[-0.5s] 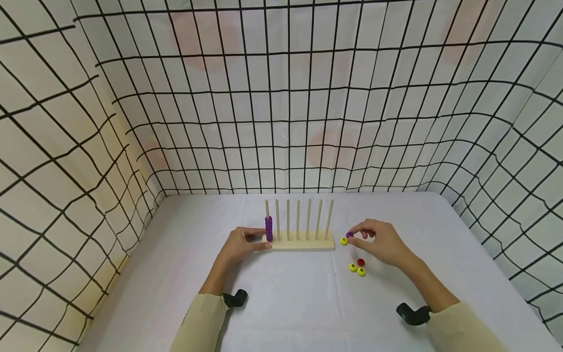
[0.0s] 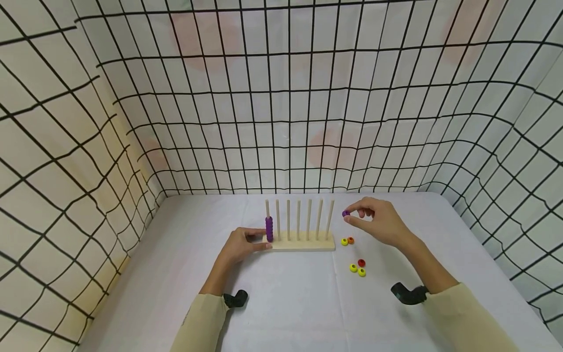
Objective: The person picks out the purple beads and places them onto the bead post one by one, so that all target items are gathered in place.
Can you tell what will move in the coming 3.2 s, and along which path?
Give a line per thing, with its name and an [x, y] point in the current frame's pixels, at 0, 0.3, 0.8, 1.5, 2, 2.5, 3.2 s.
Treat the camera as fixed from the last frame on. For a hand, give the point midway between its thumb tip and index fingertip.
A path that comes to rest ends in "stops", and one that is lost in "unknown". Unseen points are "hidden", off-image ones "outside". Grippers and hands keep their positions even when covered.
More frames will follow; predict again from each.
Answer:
purple bead: [346, 213] [341, 205] [325, 193] [296, 190] [276, 196] [267, 198] [267, 200]
right hand: [349, 216] [345, 207] [329, 196] [299, 193] [279, 198] [270, 200] [271, 202]

